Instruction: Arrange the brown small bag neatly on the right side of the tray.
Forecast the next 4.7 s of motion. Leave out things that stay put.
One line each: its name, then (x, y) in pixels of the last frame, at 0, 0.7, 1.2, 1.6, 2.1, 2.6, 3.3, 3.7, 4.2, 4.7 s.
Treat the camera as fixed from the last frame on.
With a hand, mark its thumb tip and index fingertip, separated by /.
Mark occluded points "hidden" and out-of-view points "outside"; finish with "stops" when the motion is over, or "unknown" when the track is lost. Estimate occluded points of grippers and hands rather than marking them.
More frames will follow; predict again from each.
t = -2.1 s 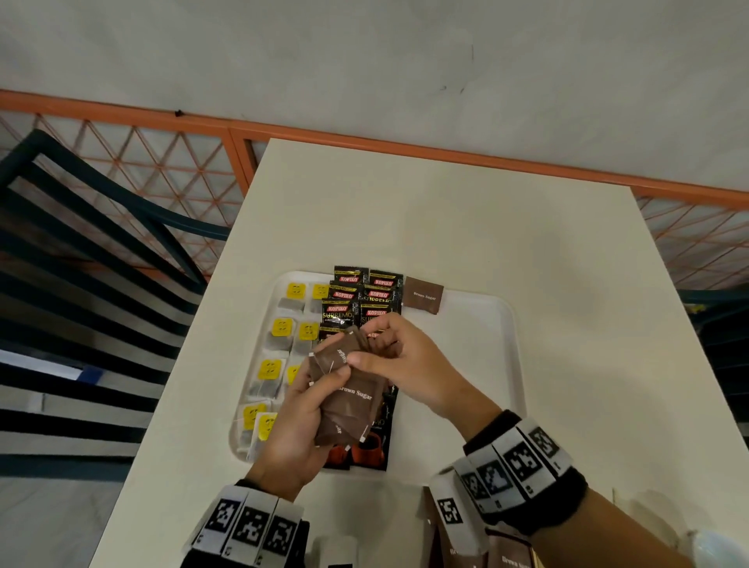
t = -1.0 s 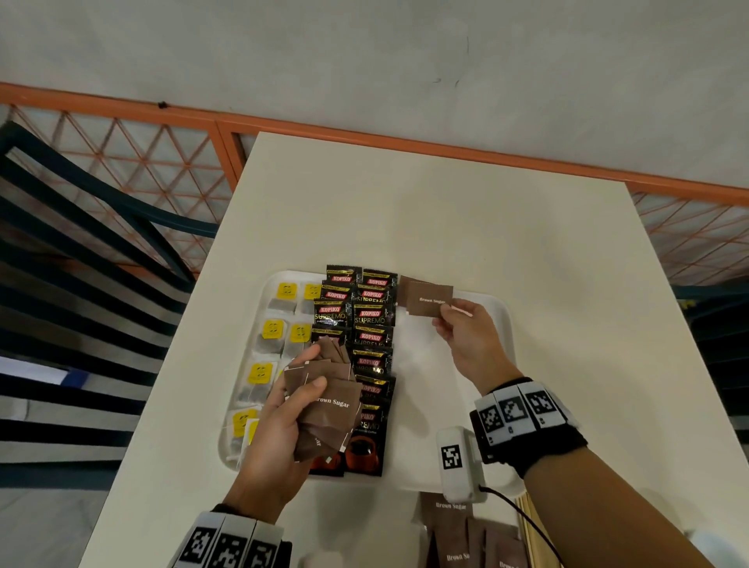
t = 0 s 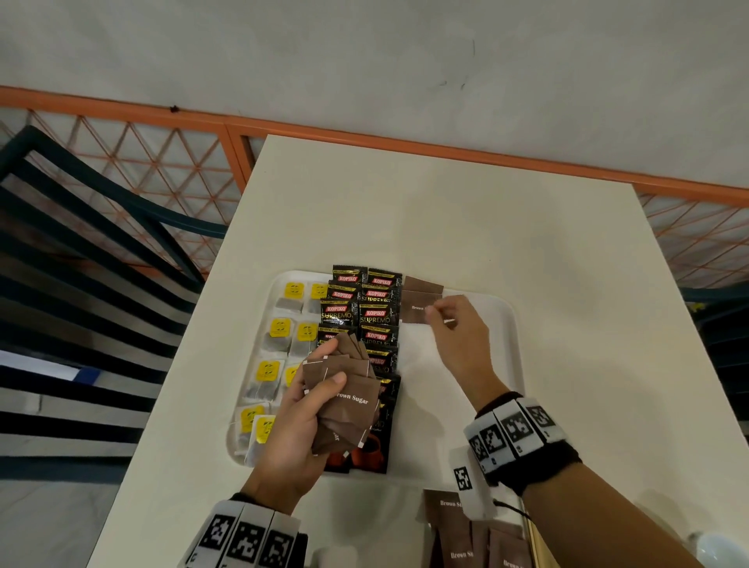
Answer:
stack of brown sugar sachets: (342, 396) (338, 393) (332, 397) (329, 397) (340, 397) (348, 401) (341, 401) (328, 402) (332, 403) (347, 402)
brown sugar sachet: hidden (387, 357) (422, 340) (425, 327) (419, 324) stops
brown sugar sachet: hidden hidden hidden hidden hidden hidden (384, 357) (415, 338) (419, 339) (418, 333)
left hand: (345, 378)/(342, 337) (341, 373)/(324, 324) (333, 381)/(317, 332) (332, 381)/(315, 331) (341, 379)/(316, 328) (356, 386)/(355, 352) (346, 383)/(343, 357) (331, 385)/(329, 357) (333, 385)/(335, 361) (350, 383)/(349, 358)
right hand: (430, 307)/(432, 306) (402, 336)/(395, 344) (432, 352)/(421, 314) (438, 325)/(445, 295) (427, 318)/(439, 295) (367, 345)/(361, 345) (383, 368)/(389, 335) (422, 350)/(421, 334) (429, 331)/(437, 318) (410, 330)/(420, 319)

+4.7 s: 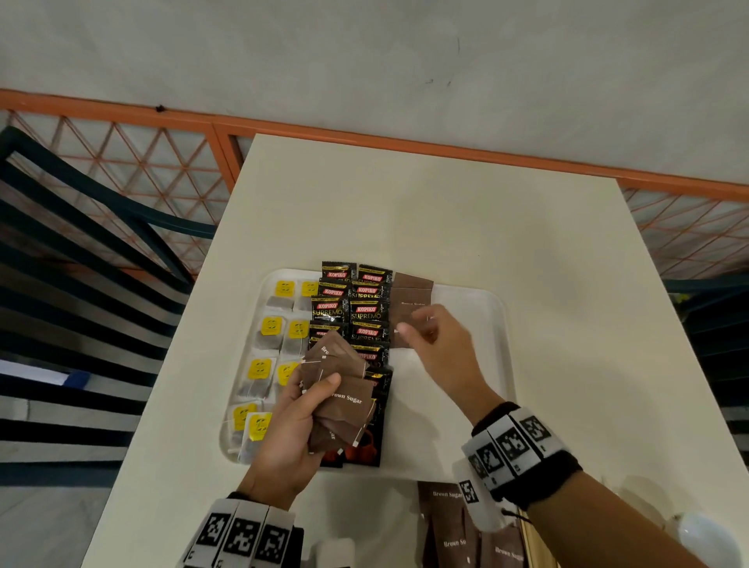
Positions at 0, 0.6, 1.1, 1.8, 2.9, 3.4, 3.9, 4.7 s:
stack of brown sugar sachets: (338, 396) (351, 419) (339, 417) (342, 415) (321, 408) (314, 412) (328, 399) (317, 409)
brown sugar sachet: (336, 350) (360, 352) (414, 344) (408, 342) stops
brown sugar sachet: hidden hidden hidden hidden (428, 368) (411, 364) hidden hidden
brown sugar sachet: hidden hidden hidden hidden (336, 412) (329, 418) (345, 397) (426, 367)
left hand: (340, 378)/(340, 354) (356, 396)/(361, 367) (343, 393)/(347, 358) (342, 388)/(346, 353) (329, 401)/(319, 351) (322, 404)/(310, 356) (338, 388)/(321, 342) (318, 384)/(316, 346)
right hand: (400, 324)/(409, 314) (384, 347)/(380, 342) (427, 347)/(426, 325) (422, 340)/(438, 320) (436, 362)/(435, 352) (417, 359)/(427, 353) (383, 354)/(383, 367) (444, 366)/(444, 355)

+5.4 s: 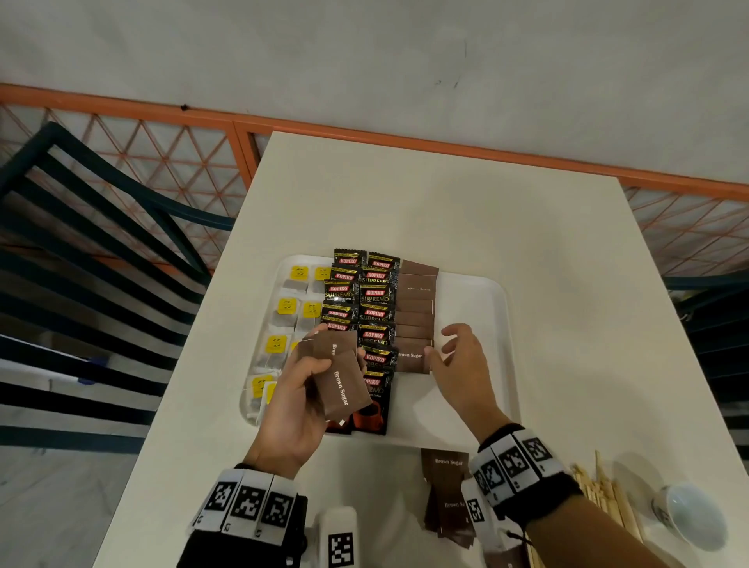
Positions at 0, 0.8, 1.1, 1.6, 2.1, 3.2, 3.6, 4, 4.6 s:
stack of brown sugar sachets: (335, 374) (358, 390) (350, 393) (326, 394) (344, 390) (346, 401) (352, 403) (334, 407) (342, 403)
brown sugar sachet: hidden (386, 378) (394, 375) (419, 372) (414, 369) hidden hidden (417, 365) (417, 365)
brown sugar sachet: hidden hidden hidden hidden hidden (406, 386) (401, 385) (436, 379) (416, 382)
left hand: (332, 363)/(336, 323) (369, 376)/(361, 343) (363, 379)/(353, 348) (324, 373)/(328, 348) (351, 380)/(346, 348) (364, 380)/(352, 351) (367, 378)/(363, 359) (341, 379)/(343, 360) (347, 389)/(355, 364)
right hand: (427, 344)/(440, 332) (393, 370)/(397, 354) (403, 380)/(397, 370) (432, 372)/(437, 366) (423, 353)/(433, 346) (401, 377)/(400, 377) (401, 386)/(406, 368) (444, 375)/(437, 371) (421, 373)/(437, 368)

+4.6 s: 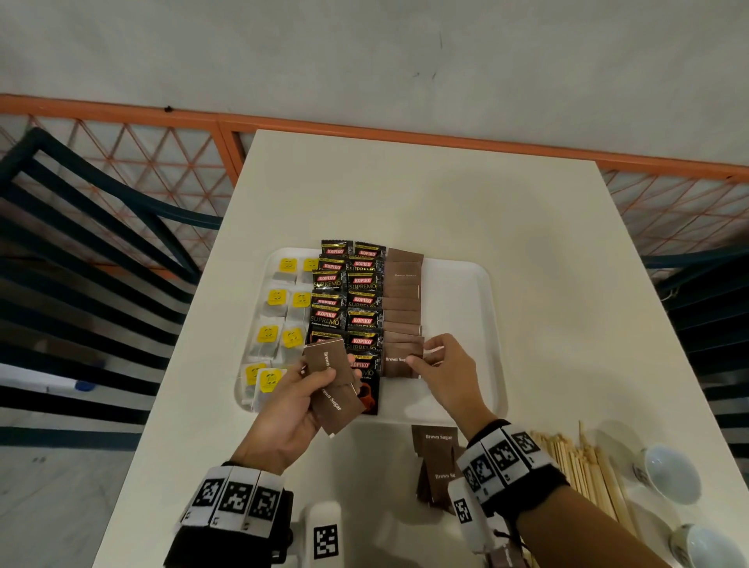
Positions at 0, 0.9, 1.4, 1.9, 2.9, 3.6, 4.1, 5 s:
stack of brown sugar sachets: (332, 384) (339, 398) (340, 391) (341, 386) (343, 397) (341, 399) hidden hidden
brown sugar sachet: hidden (412, 351) (398, 374) (398, 370) (397, 363) stops
brown sugar sachet: hidden hidden hidden (370, 380) (398, 386) (397, 379) stops
brown sugar sachet: hidden hidden hidden hidden (356, 393) (389, 384) (399, 399) hidden
brown sugar sachet: hidden hidden hidden hidden hidden hidden (360, 404) (398, 395)
left hand: (337, 370)/(345, 347) (339, 396)/(344, 354) (343, 383)/(347, 356) (357, 373)/(349, 354) (352, 399)/(355, 375) (349, 393)/(356, 378) (357, 401)/(360, 384) (376, 397)/(380, 393)
right hand: (410, 354)/(424, 348) (424, 356)/(413, 333) (406, 365)/(404, 353) (372, 380)/(375, 384) (410, 382)/(418, 383) (407, 381)/(402, 381) (402, 386)/(401, 376) (413, 395)/(411, 389)

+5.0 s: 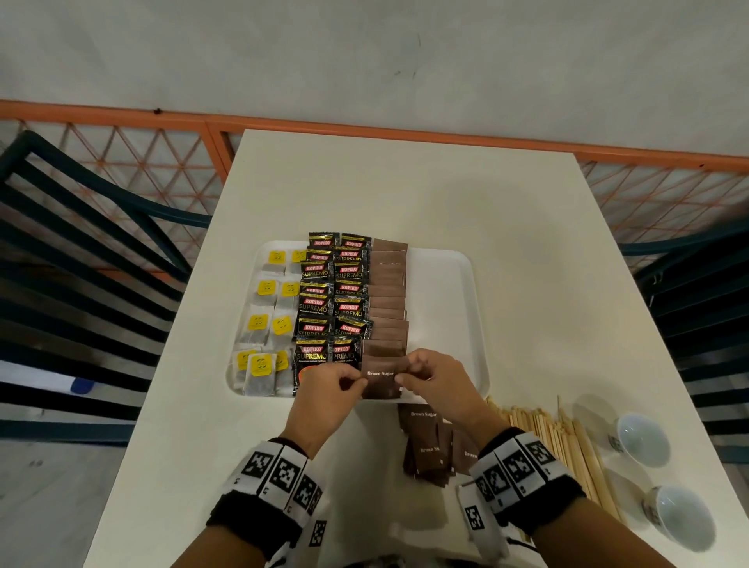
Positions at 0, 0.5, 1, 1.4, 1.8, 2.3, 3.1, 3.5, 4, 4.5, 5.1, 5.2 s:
pile of brown sugar sachets: (435, 444) (435, 444) (449, 458) (419, 453) (376, 459) (400, 423) (397, 402) (364, 379) (333, 358) (305, 353) (292, 359) (293, 360)
brown sugar sachet: hidden hidden hidden hidden hidden hidden hidden hidden (363, 372) (409, 319) (381, 351) (382, 352)
left hand: (362, 376)/(366, 373) (367, 401)/(374, 398) (433, 498)/(449, 418) (401, 521)/(418, 454) (374, 542)/(376, 468) (395, 451)/(392, 413) (377, 402)/(397, 391) (346, 350)/(401, 362) (342, 353)/(360, 322) (317, 339)/(312, 309) (298, 354)/(298, 325) (301, 355)/(301, 332)
right hand: (397, 374)/(396, 369) (398, 375)/(403, 354) (471, 527)/(466, 447) (473, 527)/(449, 468) (410, 505)/(394, 461) (413, 438)/(403, 418) (403, 412)/(406, 382) (390, 403)/(376, 366) (360, 364)/(357, 356) (412, 332)/(420, 325) (393, 350)/(401, 345) (395, 349)/(403, 343)

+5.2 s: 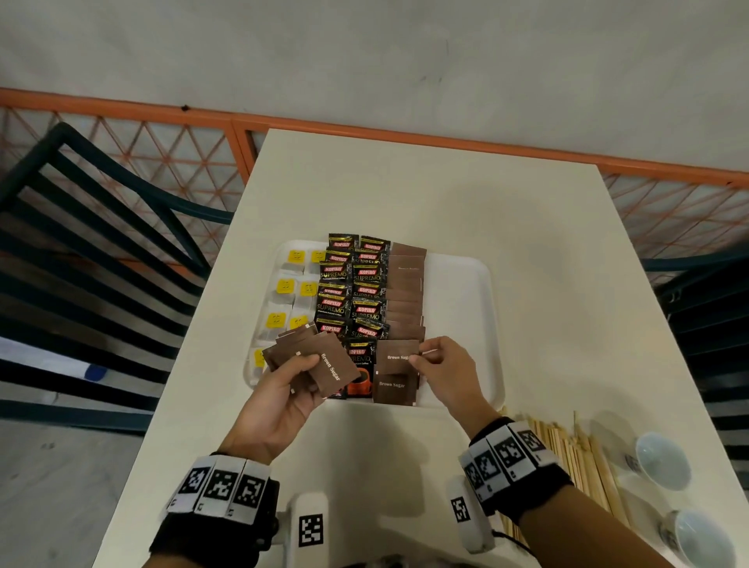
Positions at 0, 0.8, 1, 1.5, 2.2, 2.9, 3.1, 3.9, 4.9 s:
pile of brown sugar sachets: (311, 360) (324, 348) (315, 349) (313, 356) (335, 352) (317, 334) (317, 336) (327, 332) (335, 333)
brown sugar sachet: (331, 365) (366, 355) (363, 352) (406, 320) (401, 332) stops
brown sugar sachet: hidden hidden hidden hidden (352, 355) (396, 313) (415, 299) (404, 302) (404, 302)
brown sugar sachet: hidden hidden hidden hidden hidden hidden hidden (361, 335) (404, 294)
left hand: (319, 356)/(321, 333) (353, 350)/(350, 329) (349, 352)/(347, 335) (336, 350)/(338, 338) (346, 351)/(349, 326) (342, 331)/(343, 319) (337, 332)/(338, 318) (354, 335)/(354, 316) (340, 329)/(345, 315)
right hand: (411, 354)/(419, 349) (378, 358)/(373, 351) (379, 357)/(381, 339) (419, 326)/(415, 320) (416, 321)/(427, 318) (410, 317)/(412, 312) (428, 302)/(434, 299) (378, 323)/(373, 323) (418, 289)/(423, 288)

